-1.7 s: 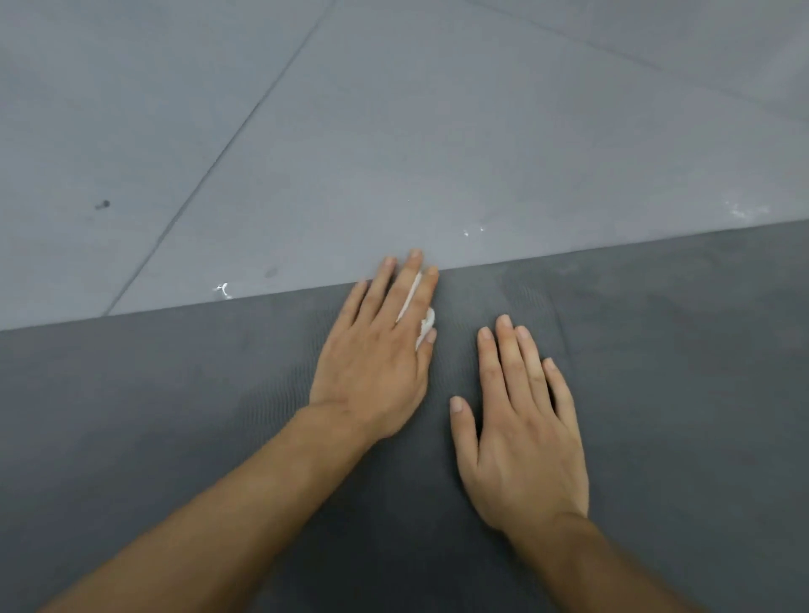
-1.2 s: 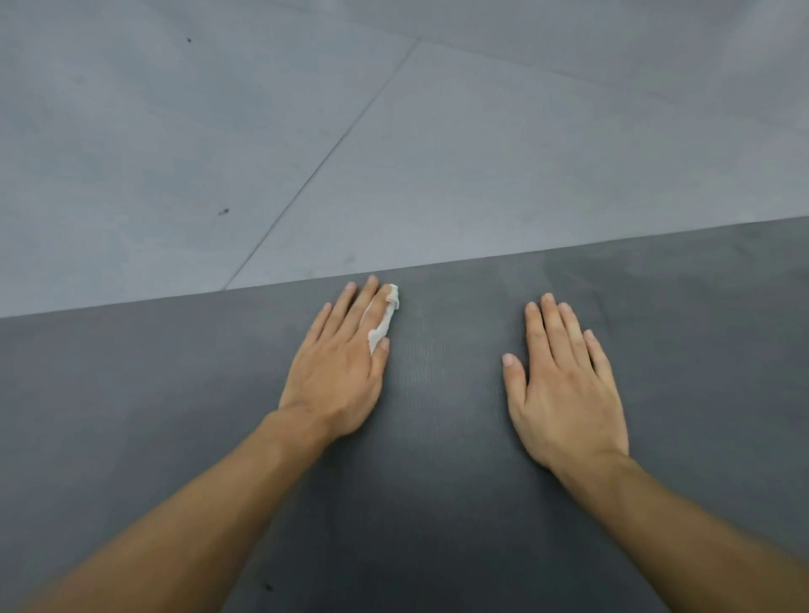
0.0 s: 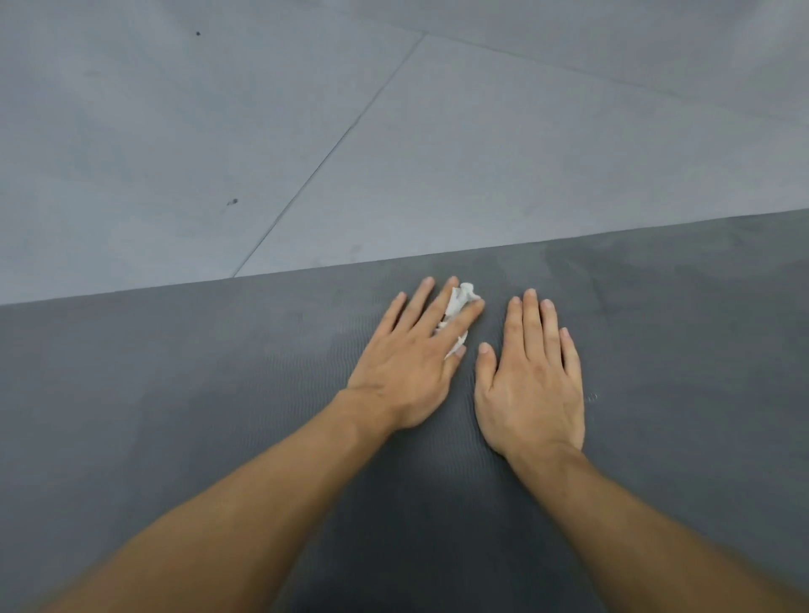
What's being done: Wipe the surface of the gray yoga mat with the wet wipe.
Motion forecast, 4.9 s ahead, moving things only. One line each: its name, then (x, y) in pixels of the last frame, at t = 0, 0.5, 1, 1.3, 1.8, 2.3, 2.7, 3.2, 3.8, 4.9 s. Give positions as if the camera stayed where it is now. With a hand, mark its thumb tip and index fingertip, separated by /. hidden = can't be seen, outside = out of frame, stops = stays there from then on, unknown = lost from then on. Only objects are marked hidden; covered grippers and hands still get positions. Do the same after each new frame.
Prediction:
crumpled white wet wipe: (456, 307) (334, 294) (371, 291) (307, 291) (327, 288) (397, 276) (293, 291) (368, 280) (269, 292) (203, 326)
left hand: (458, 339)/(474, 291) (350, 324)/(337, 276) (383, 320)/(374, 272) (329, 320)/(309, 277) (341, 319)/(329, 272) (408, 307)/(394, 259) (306, 321)/(294, 273) (379, 310)/(364, 262) (284, 322)/(267, 275) (224, 356)/(204, 310)
right hand: (491, 345)/(522, 299) (489, 344)/(523, 300) (490, 345)/(524, 301) (490, 345)/(524, 301) (488, 345)/(524, 301) (488, 346)/(524, 301) (487, 346)/(523, 301) (485, 346)/(523, 301) (486, 345)/(523, 300) (288, 368)/(310, 318)

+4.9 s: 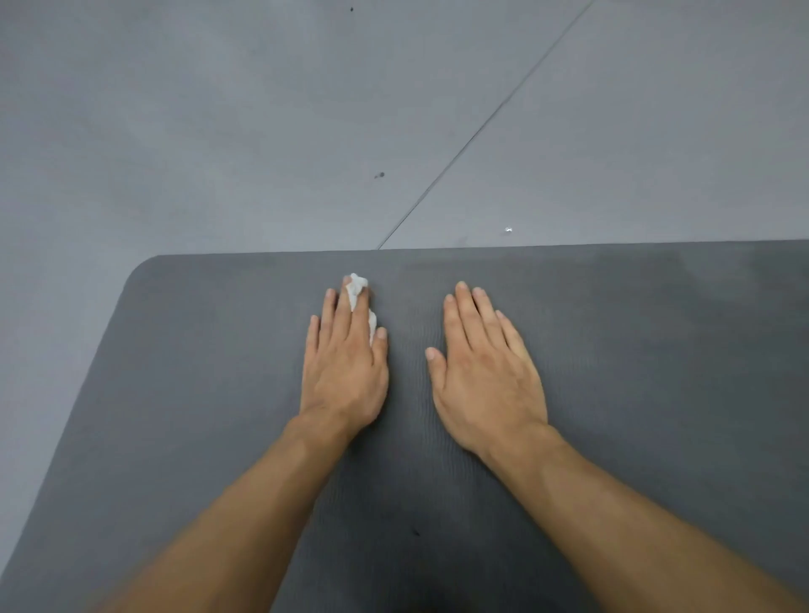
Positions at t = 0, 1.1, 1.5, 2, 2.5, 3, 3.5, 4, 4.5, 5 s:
crumpled white wet wipe: (355, 293) (277, 298) (244, 305) (327, 305) (228, 305) (304, 286) (307, 293) (228, 330) (243, 366) (232, 461)
left hand: (371, 325)/(356, 278) (297, 326)/(282, 288) (264, 330)/(244, 296) (336, 337)/(322, 300) (247, 325)/(224, 303) (321, 311)/(301, 284) (325, 321)/(308, 289) (250, 350)/(232, 327) (263, 396)/(247, 359) (258, 500)/(231, 456)
right hand: (435, 346)/(455, 299) (349, 312)/(354, 266) (349, 308)/(353, 263) (360, 310)/(359, 265) (354, 307)/(358, 266) (357, 313)/(358, 269) (358, 310)/(356, 266) (347, 310)/(348, 265) (342, 315)/(345, 269) (265, 418)/(267, 362)

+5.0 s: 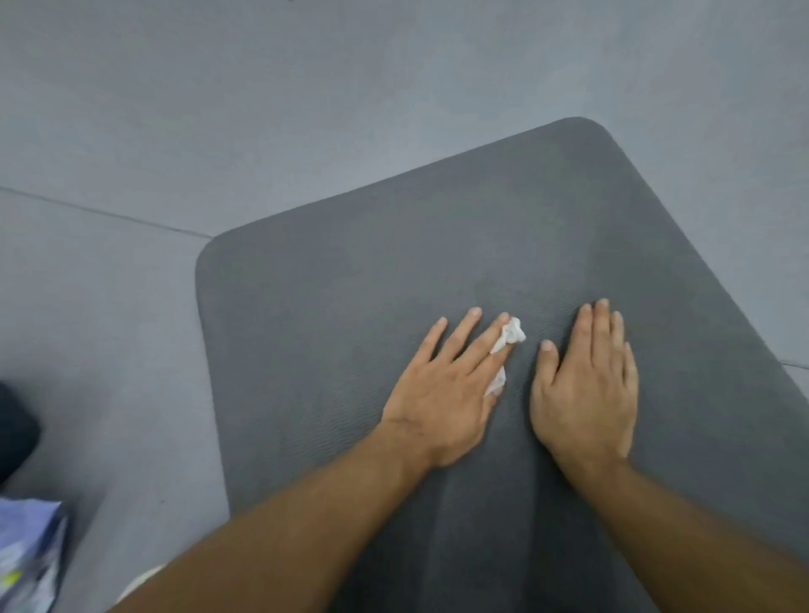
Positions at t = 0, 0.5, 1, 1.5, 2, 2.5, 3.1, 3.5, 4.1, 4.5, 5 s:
crumpled white wet wipe: (506, 339) (410, 257) (466, 314) (466, 320) (403, 259) (453, 380) (381, 274) (373, 396) (363, 300) (342, 326) (306, 287)
left hand: (493, 382)/(504, 332) (414, 291)/(414, 250) (453, 352)/(472, 307) (459, 362)/(466, 313) (402, 292)/(405, 252) (438, 426)/(450, 370) (386, 310)/(384, 267) (369, 444)/(376, 387) (358, 340)/(365, 293) (336, 367)/(349, 315) (304, 327)/(310, 280)
right hand: (554, 347)/(594, 314) (553, 343)/(594, 308) (552, 344)/(594, 309) (551, 344)/(592, 309) (553, 345)/(596, 311) (551, 344)/(594, 310) (539, 341)/(580, 307) (419, 346)/(437, 298) (404, 348)/(436, 295) stops

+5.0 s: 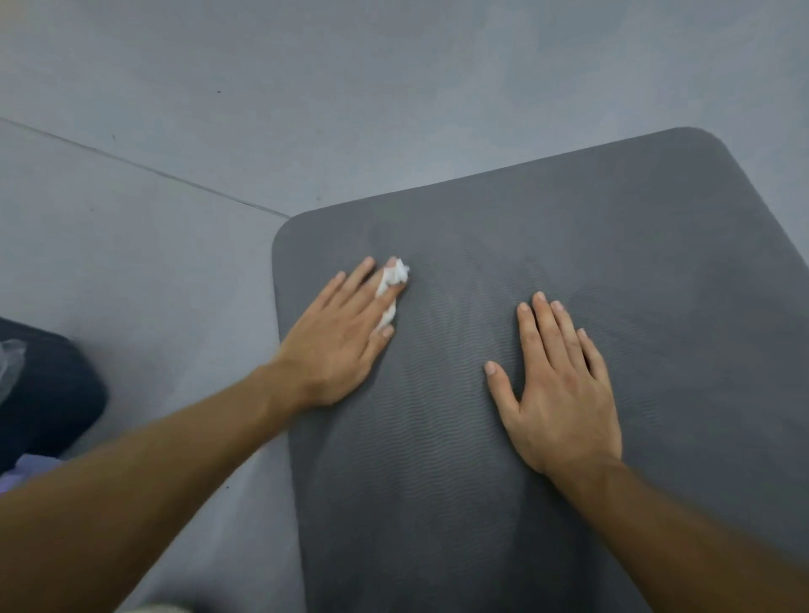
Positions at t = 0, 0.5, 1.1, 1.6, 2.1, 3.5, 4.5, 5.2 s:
crumpled white wet wipe: (392, 281) (380, 347) (386, 299) (390, 362) (324, 233) (314, 211) (419, 279) (446, 307)
left hand: (387, 323)/(395, 273) (373, 390)/(389, 336) (384, 340)/(391, 290) (386, 408)/(396, 353) (337, 269)/(330, 226) (329, 245)/(321, 208) (420, 321)/(423, 272) (448, 353)/(449, 298)

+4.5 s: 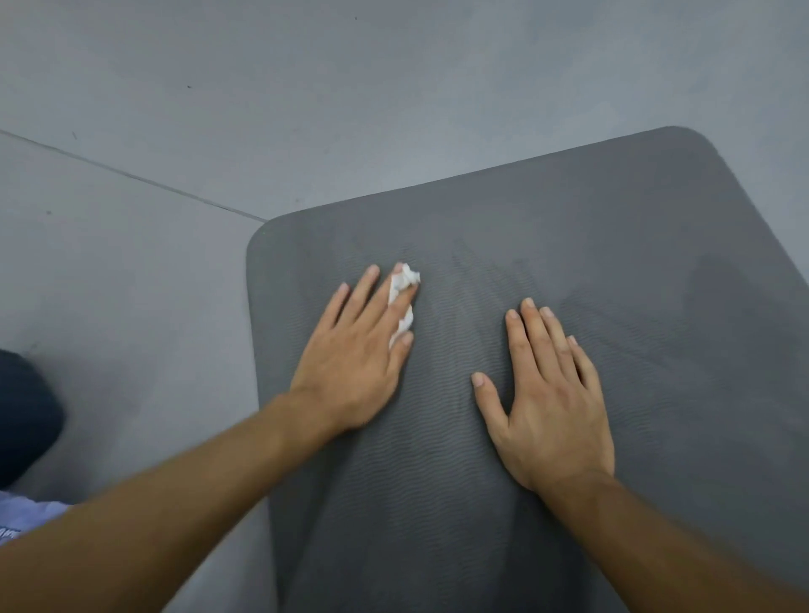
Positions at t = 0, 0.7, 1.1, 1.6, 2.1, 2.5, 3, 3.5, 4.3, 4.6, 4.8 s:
crumpled white wet wipe: (402, 286) (431, 316) (471, 398) (454, 206) (466, 316) (509, 464) (529, 298) (499, 192) (558, 210) (513, 164) (532, 225)
left hand: (404, 331)/(407, 279) (434, 364)/(434, 306) (460, 451)/(474, 386) (460, 243)/(458, 197) (469, 366)/(467, 309) (499, 537)/(505, 461) (533, 345)/(530, 292) (504, 232)/(504, 187) (555, 245)/(563, 202) (518, 202)/(517, 160) (531, 266)/(534, 218)
right hand: (484, 370)/(519, 312) (498, 366)/(520, 314) (511, 366)/(522, 316) (508, 367)/(521, 316) (510, 367)/(520, 317) (550, 364)/(548, 319) (588, 358)/(587, 311) (569, 362)/(589, 304) (583, 359)/(600, 305) stops

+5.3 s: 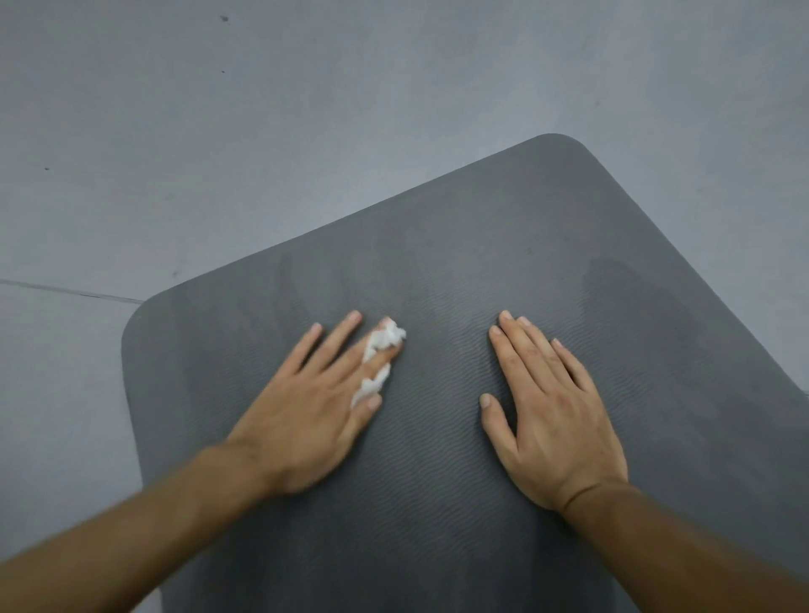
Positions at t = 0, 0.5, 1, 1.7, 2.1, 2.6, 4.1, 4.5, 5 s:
crumpled white wet wipe: (380, 344) (407, 220) (427, 401) (468, 207) (446, 349) (463, 175) (487, 289) (458, 370) (505, 223)
left hand: (372, 390)/(389, 332) (413, 258)/(410, 212) (407, 450)/(432, 388) (472, 245)/(473, 201) (433, 394)/(451, 337) (467, 213)/(463, 171) (477, 333)/(490, 279) (450, 420)/(463, 356) (504, 263)/(506, 215)
right hand: (488, 391)/(500, 328) (487, 392)/(500, 328) (488, 392)/(501, 328) (487, 394)/(500, 328) (486, 395)/(499, 328) (487, 395)/(500, 329) (486, 393)/(503, 330) (520, 387)/(539, 322) (596, 344)/(606, 290)

